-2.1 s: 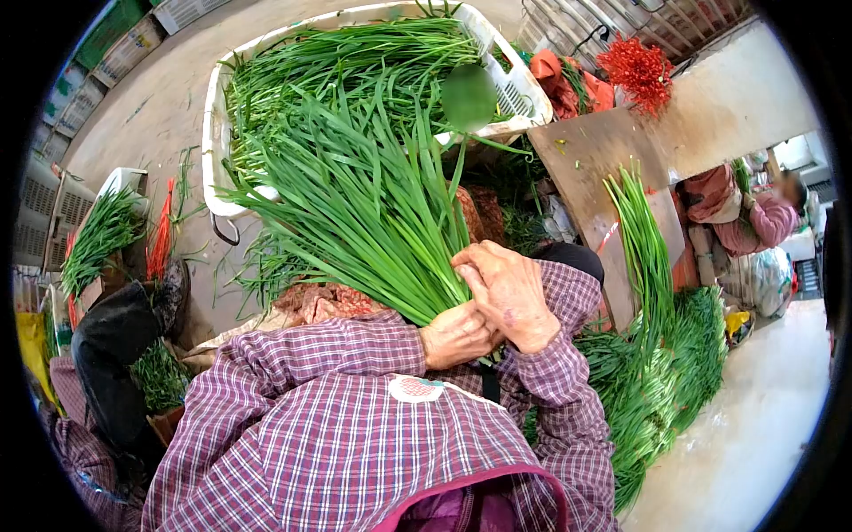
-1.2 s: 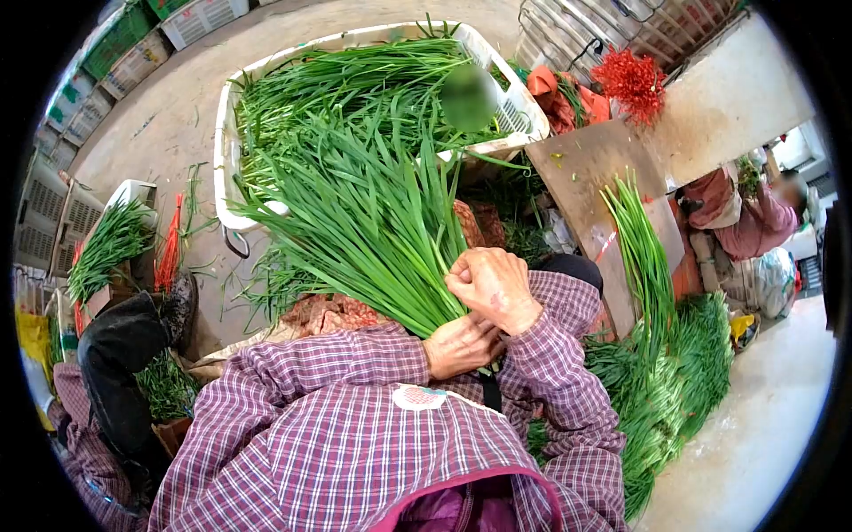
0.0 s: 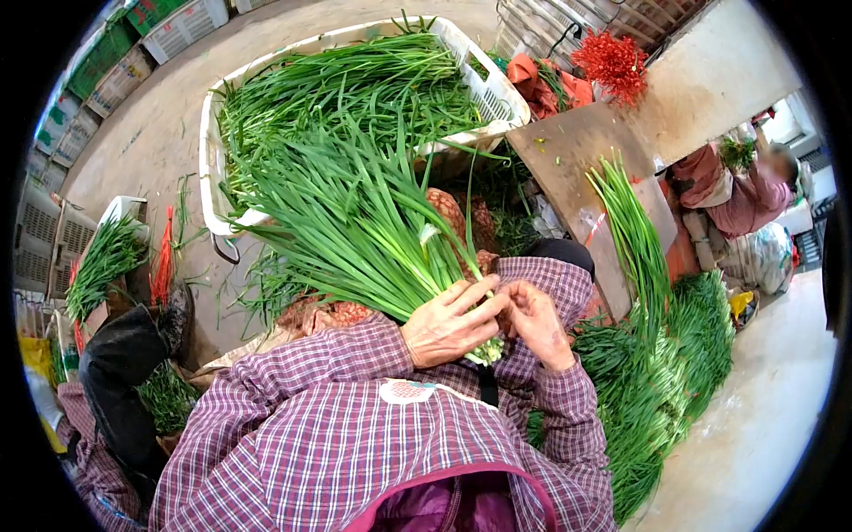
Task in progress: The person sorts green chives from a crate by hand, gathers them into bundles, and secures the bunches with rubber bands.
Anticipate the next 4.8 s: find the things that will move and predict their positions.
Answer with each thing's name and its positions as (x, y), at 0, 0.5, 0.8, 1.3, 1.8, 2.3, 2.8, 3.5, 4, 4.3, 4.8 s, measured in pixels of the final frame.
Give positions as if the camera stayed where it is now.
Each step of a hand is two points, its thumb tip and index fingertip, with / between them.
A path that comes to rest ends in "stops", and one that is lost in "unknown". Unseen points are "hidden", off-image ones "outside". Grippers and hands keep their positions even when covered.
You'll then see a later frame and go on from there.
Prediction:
bunch of green chives: (373, 239) (373, 234) (364, 234) (308, 159) (739, 59) (731, 241) (623, 229) (621, 226) (604, 225) (606, 227) (600, 218)
left hand: (476, 337)/(486, 323) (475, 337)/(481, 326) (466, 329)/(476, 317) (367, 155)/(382, 98) unknown
right hand: (503, 298)/(499, 297) (495, 254)/(498, 238) (428, 237)/(436, 231) (489, 207)/(492, 180) unknown

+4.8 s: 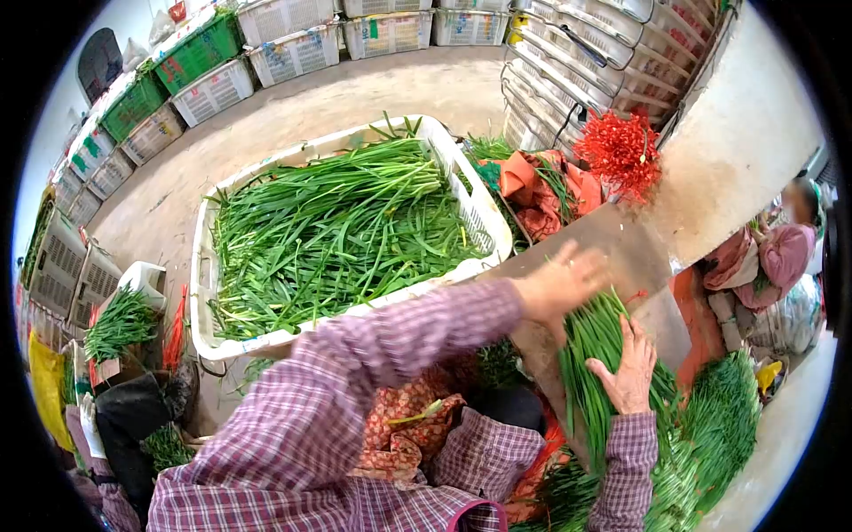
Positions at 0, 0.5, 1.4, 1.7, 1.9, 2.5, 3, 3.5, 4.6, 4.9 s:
bunch of green chives: (592, 352) (613, 367) stops
bunch of green chives: (359, 184) (362, 172) (361, 161) (363, 169) (372, 183) (384, 184) (395, 127) (180, 412) (218, 388) (214, 389)
left hand: (558, 338)/(608, 273) (412, 205)/(404, 165) (369, 162)/(368, 151) (370, 190)/(370, 155) (371, 206)/(375, 161) (331, 183)/(355, 173) (249, 90)/(265, 85) (247, 345)/(306, 317) (240, 439)/(271, 409) (248, 444)/(252, 412)
right hand: (589, 364)/(627, 319) (490, 349)/(519, 312) (395, 183)/(435, 168) (359, 156)/(401, 139) (379, 154)/(392, 149) (416, 133)/(419, 135) (568, 74)/(572, 68) (144, 226)/(177, 144) (175, 334)/(216, 271) (185, 336)/(223, 280)

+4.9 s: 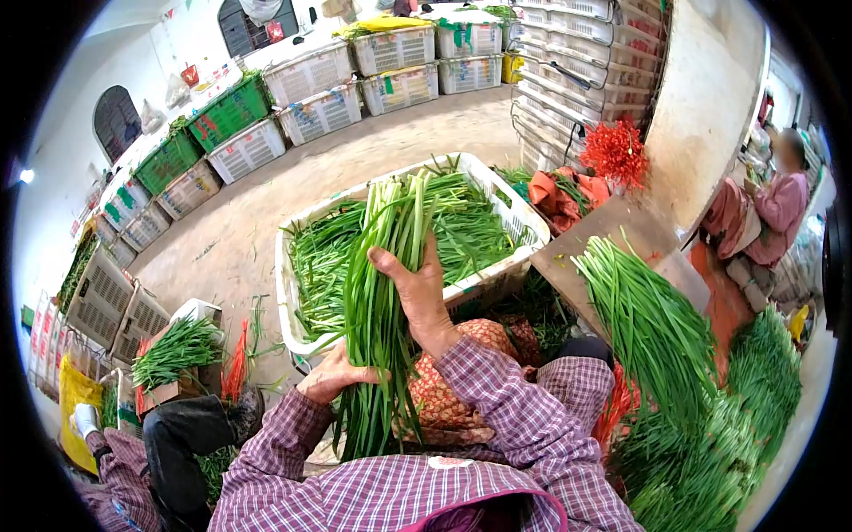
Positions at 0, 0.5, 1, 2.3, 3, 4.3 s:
bunch of green chives: (379, 306) (366, 295) (360, 304) (350, 300) (344, 296) (308, 303)
left hand: (382, 382)/(389, 349) (349, 377)/(369, 355) (344, 383)/(352, 346) (353, 357)/(352, 330) (339, 349)/(336, 322) (290, 322)/(288, 283)
right hand: (375, 251)/(395, 224) (447, 188)/(433, 189) (545, 147)/(527, 147) (411, 266)/(400, 254) (472, 277)/(471, 260) (430, 254)/(435, 248)

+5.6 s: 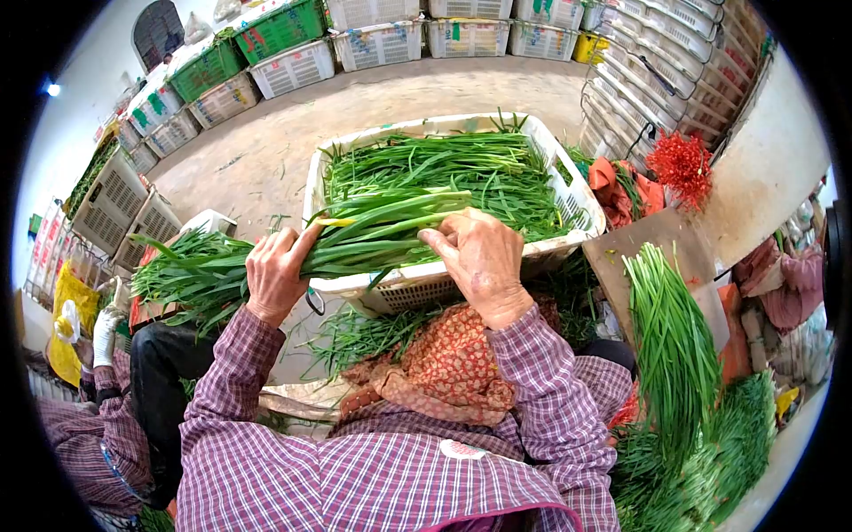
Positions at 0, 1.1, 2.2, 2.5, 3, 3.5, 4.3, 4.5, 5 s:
bunch of green chives: (339, 246) (338, 252) (304, 233) (335, 246) (349, 257) (335, 262) (358, 276) (359, 279) (390, 269)
left hand: (310, 256)/(319, 218) (314, 259)/(330, 222) (306, 292)/(309, 253) (331, 302)/(337, 276) (339, 315)/(346, 288) (332, 313)/(339, 281) (343, 312)/(363, 302) (347, 317)/(362, 315) (375, 315)/(389, 307)
right hand: (430, 236)/(448, 234) (417, 242)/(423, 240) (487, 271)/(491, 268) (455, 216)/(455, 208) (438, 170)/(427, 174) (428, 247)/(432, 214) (339, 341)/(335, 328) (377, 381)/(372, 375) (446, 234)/(451, 216)

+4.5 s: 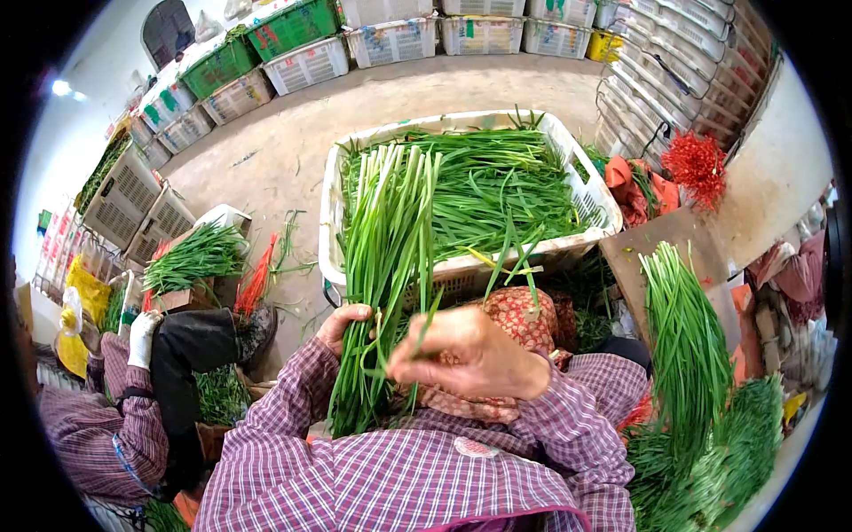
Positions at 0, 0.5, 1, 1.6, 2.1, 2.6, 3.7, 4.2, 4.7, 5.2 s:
bunch of green chives: (379, 273) (413, 263) (517, 269) (443, 288) (324, 163) (320, 154) (425, 215) (432, 285) (449, 288) (421, 280)
left hand: (367, 310)/(382, 309) (396, 309)/(410, 301) (497, 345)/(509, 302) (425, 155)/(452, 137) (185, 31)/(209, 15) outside (519, 308)/(527, 310) (509, 389)/(525, 375) stops
right hand: (402, 374)/(397, 368) (472, 227)/(474, 211) (522, 227)/(506, 216) (439, 235)/(420, 239) (465, 284)/(464, 261) (346, 202)/(336, 133) (381, 405)/(376, 384) (478, 396)/(478, 388) (529, 325)/(524, 321) (437, 265)/(437, 256)

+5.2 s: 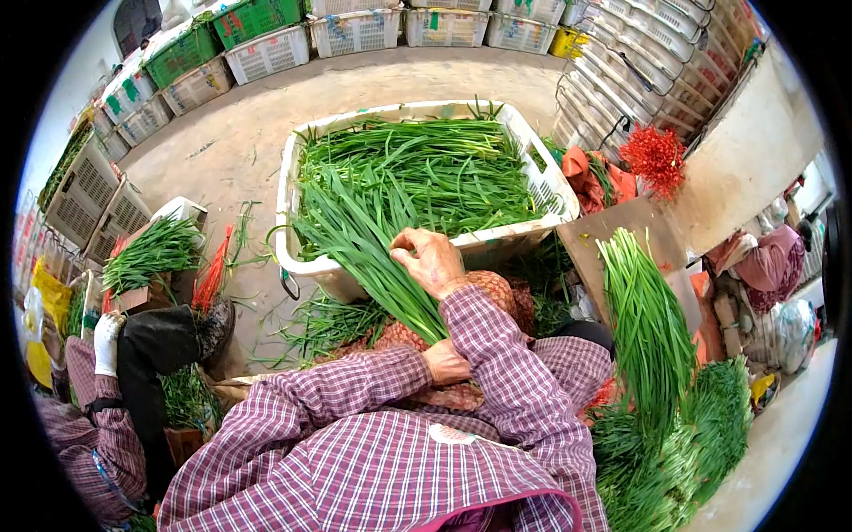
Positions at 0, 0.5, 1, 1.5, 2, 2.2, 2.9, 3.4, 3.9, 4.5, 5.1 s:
bunch of green chives: (379, 266) (386, 280) (410, 281) (591, 287) (810, 367) (766, 342) (651, 292) (649, 284) (645, 289) (650, 296) (645, 301)
left hand: (469, 372)/(492, 356) (470, 366)/(490, 346) (462, 360)/(475, 352) (630, 230)/(631, 219) unknown
right hand: (396, 251)/(396, 241) (378, 217)/(379, 229) (521, 298)/(517, 280) (546, 321)/(646, 251) unknown

